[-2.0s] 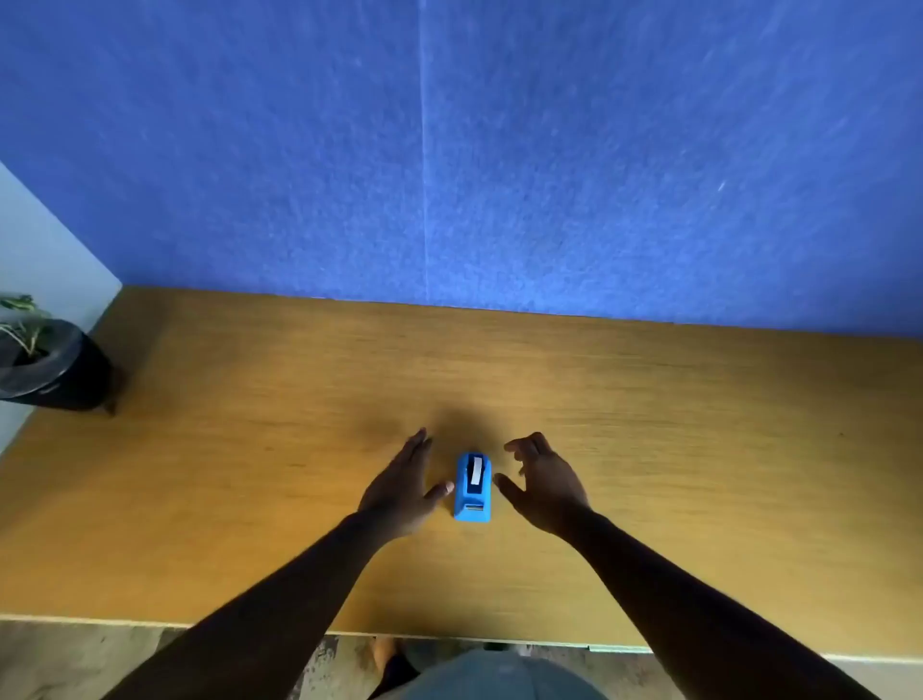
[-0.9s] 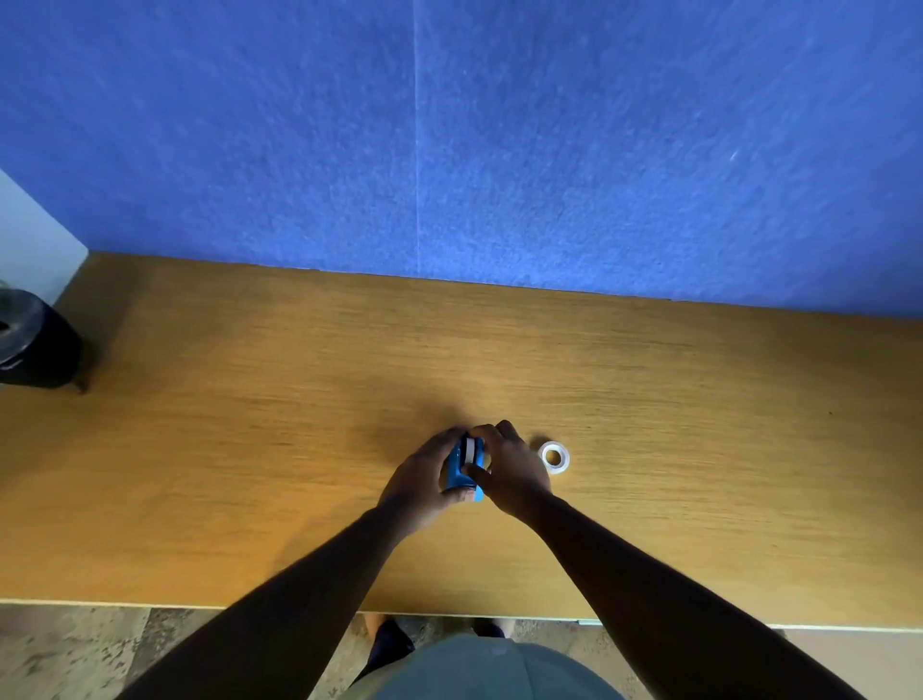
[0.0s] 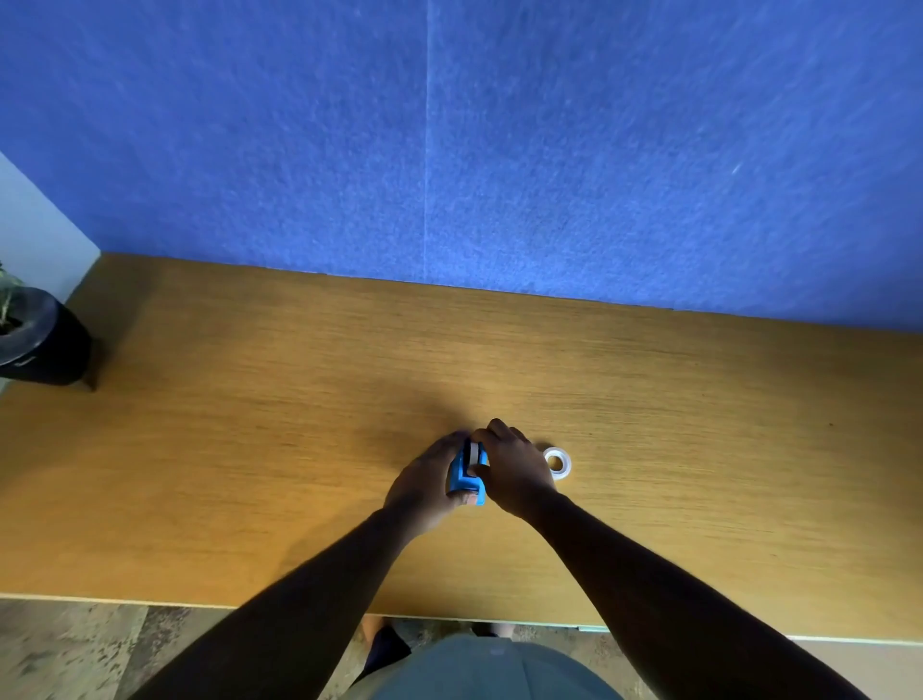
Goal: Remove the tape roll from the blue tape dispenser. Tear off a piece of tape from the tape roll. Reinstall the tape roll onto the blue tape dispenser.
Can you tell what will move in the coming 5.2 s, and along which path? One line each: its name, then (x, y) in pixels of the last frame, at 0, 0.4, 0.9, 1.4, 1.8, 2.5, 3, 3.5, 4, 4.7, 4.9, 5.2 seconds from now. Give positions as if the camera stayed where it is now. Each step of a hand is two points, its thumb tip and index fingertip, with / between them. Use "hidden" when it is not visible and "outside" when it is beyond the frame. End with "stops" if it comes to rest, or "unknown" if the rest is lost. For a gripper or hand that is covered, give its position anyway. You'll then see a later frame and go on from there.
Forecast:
thin white tape roll: (473, 453) (474, 450) (485, 453) (497, 423) (508, 424) (528, 420) (529, 422) (526, 426) (564, 404) (572, 373) stops
small black spindle hub: hidden hidden hidden (493, 424) (503, 423) (518, 420) (522, 382) stops
left hand: (473, 497)/(467, 431) (473, 496)/(469, 434) (473, 497)/(469, 431) (478, 422)/(478, 415) (504, 421)/(497, 414) (528, 425)/(519, 419) (527, 424)/(520, 419) (508, 419)/(509, 418) (457, 395)/(448, 372) (439, 406)/(422, 362) stops
right hand: (470, 466)/(471, 432) (476, 461)/(471, 433) (480, 467)/(482, 436) (498, 445)/(498, 409) (514, 434)/(515, 406) (534, 425)/(533, 415) (537, 426)/(537, 417) (538, 431)/(541, 424) (572, 409)/(573, 408) (580, 378)/(569, 380) (548, 384)/(547, 373) (522, 384)/(525, 365)

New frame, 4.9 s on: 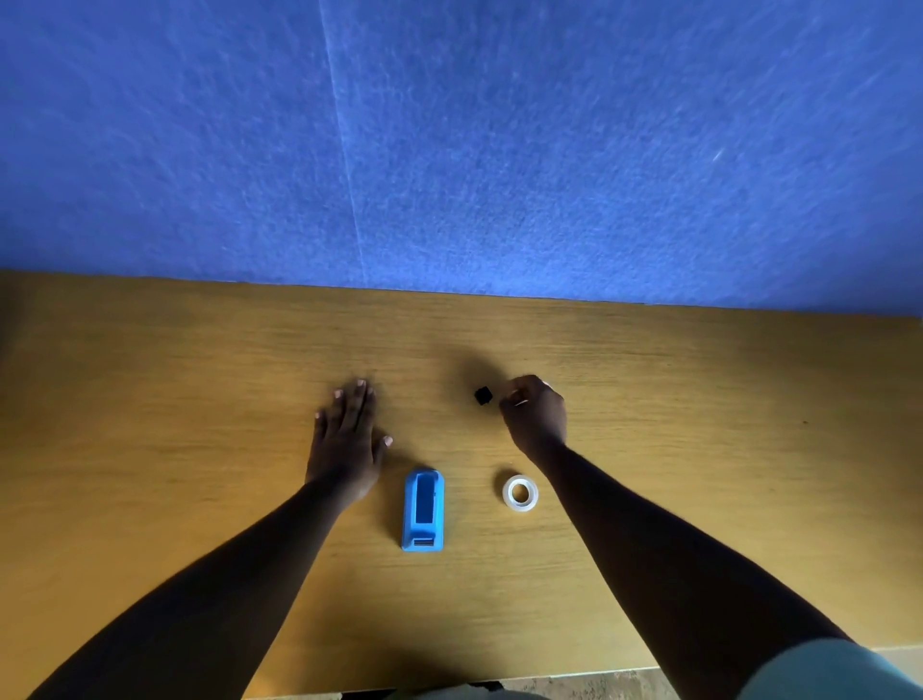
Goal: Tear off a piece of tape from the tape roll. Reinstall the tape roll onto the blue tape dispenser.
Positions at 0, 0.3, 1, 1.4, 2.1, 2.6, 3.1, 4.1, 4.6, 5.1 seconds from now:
thicker white tape roll: (521, 492) (521, 492) hidden hidden (520, 494) (515, 497) (498, 479) (485, 466) stops
small black spindle hub: (483, 395) (485, 395) (461, 430) (453, 451) (433, 474) (441, 480) (457, 474) (469, 461) stops
left hand: (388, 436)/(366, 387) (387, 436)/(367, 387) (443, 447)/(438, 421) (462, 466)/(456, 450) (445, 499)/(448, 470) (455, 508)/(449, 484) (465, 500)/(468, 466) (472, 484)/(475, 456) (473, 485)/(469, 456) (466, 479)/(468, 452)
right hand: (510, 404)/(508, 390) (481, 404)/(484, 380) (454, 447)/(466, 423) (456, 481)/(470, 449) (510, 524)/(519, 475) (507, 517)/(513, 478) (494, 509)/(503, 464) (481, 497)/(493, 446) (477, 500)/(487, 444) (474, 500)/(484, 445)

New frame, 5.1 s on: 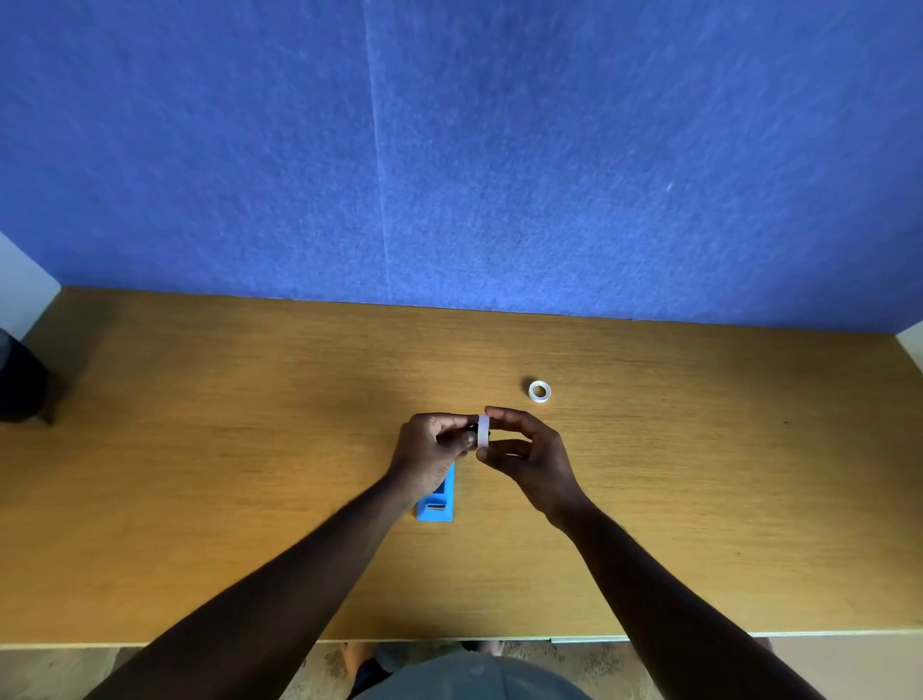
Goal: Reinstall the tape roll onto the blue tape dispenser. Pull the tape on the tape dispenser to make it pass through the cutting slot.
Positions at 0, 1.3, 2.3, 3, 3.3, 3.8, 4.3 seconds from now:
thicker white tape roll: (483, 432) (475, 430) (456, 451) (439, 467) stops
small black spindle hub: (475, 430) (468, 431) (450, 452) hidden hidden hidden hidden
left hand: (473, 439)/(475, 420) (466, 433)/(465, 420) (418, 459)/(426, 440) (422, 482)/(425, 449) (421, 482)/(426, 448) (417, 479)/(424, 449) (421, 502)/(416, 462)
right hand: (479, 454)/(488, 411) (473, 453)/(484, 416) (453, 475)/(454, 428) (441, 487)/(436, 446) (441, 488)/(436, 448) (441, 488)/(436, 451) (473, 488)/(456, 439)

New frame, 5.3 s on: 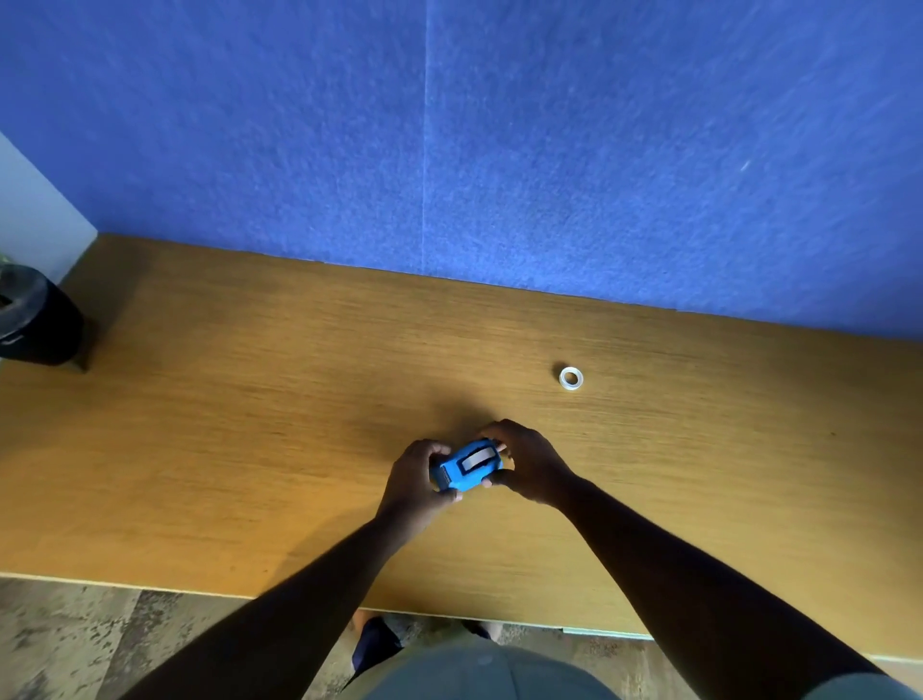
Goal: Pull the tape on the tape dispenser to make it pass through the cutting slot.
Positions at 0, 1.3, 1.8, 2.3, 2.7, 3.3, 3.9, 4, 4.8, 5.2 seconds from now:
blue tape dispenser: (467, 466) (482, 499) stops
thicker white tape roll: (477, 458) (484, 493) (488, 492) stops
left hand: (461, 497)/(446, 450) (478, 504)/(478, 477) (478, 504)/(477, 487) (478, 503)/(474, 485) (478, 504)/(475, 485) (477, 503)/(475, 482) (476, 497)/(475, 484) (473, 498)/(474, 480) (478, 494)/(463, 479) (493, 490)/(465, 487)
right hand: (485, 486)/(480, 437) (482, 481)/(500, 480) (493, 493)/(504, 493) (496, 489)/(504, 491) (503, 491)/(505, 490) stops

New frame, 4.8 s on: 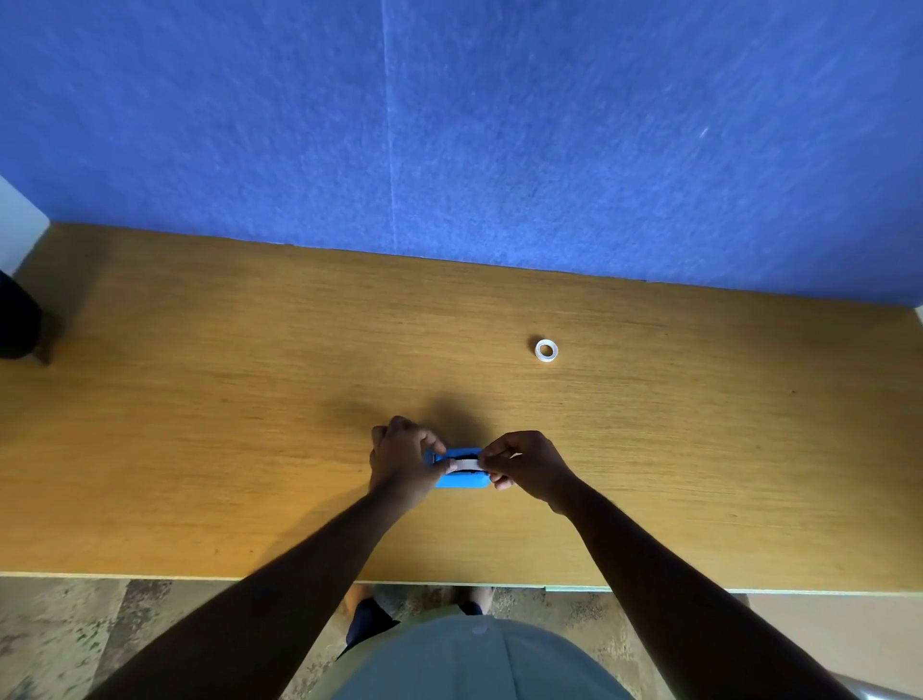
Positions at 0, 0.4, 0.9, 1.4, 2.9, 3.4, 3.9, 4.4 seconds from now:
left hand: (458, 464)/(443, 451) (472, 459)/(445, 458) (460, 460)/(443, 453) (479, 461)/(445, 460) (464, 462)/(438, 460) (479, 451)/(439, 462) (475, 457)/(439, 459) (467, 462)/(440, 461)

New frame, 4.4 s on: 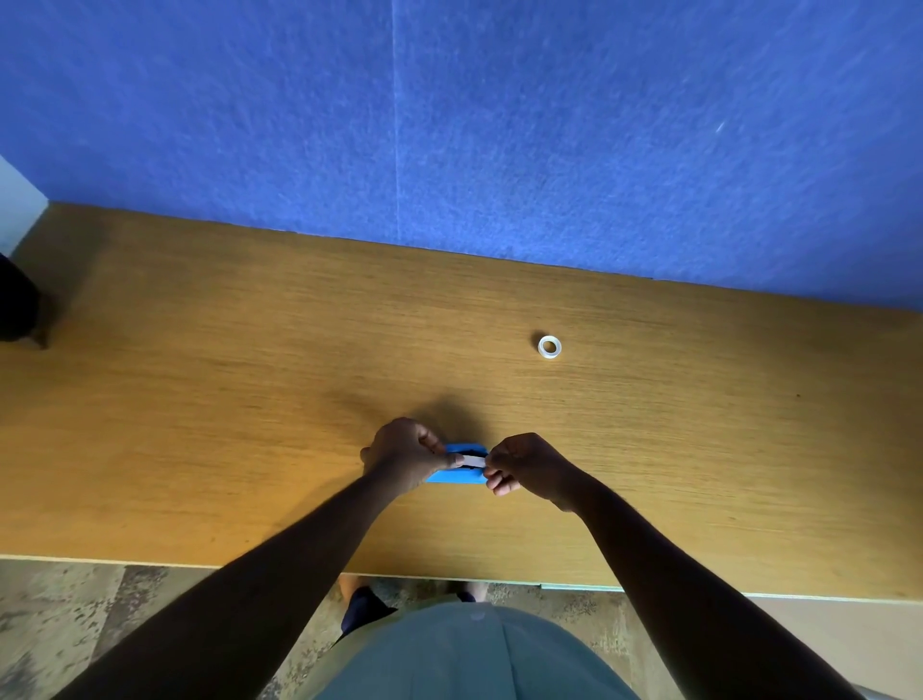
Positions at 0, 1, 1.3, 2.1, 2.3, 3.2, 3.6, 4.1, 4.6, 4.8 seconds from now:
blue tape dispenser: (459, 465) (467, 468) (464, 468) (458, 465) (456, 464) (462, 413) stops
thicker white tape roll: (473, 460) (480, 463) (479, 463) (471, 460) (471, 460) (470, 398) (467, 397) (467, 397) (469, 390) (468, 389)
left hand: (467, 458)/(439, 456) (467, 473)/(491, 458) (463, 467)/(487, 458) (430, 449)/(433, 437) (435, 437)/(435, 441) (463, 429)/(452, 416) (464, 427)/(455, 414) (460, 413)/(440, 371) (475, 405)/(466, 386) (472, 405)/(466, 383)
right hand: (488, 461)/(484, 468) (492, 459)/(491, 470) (493, 460)/(491, 467) (513, 442)/(501, 466) (505, 445)/(491, 460) (485, 375)/(468, 385) (486, 374)/(468, 382) (488, 375)/(480, 396) (467, 377)/(463, 404) (466, 376)/(463, 400)

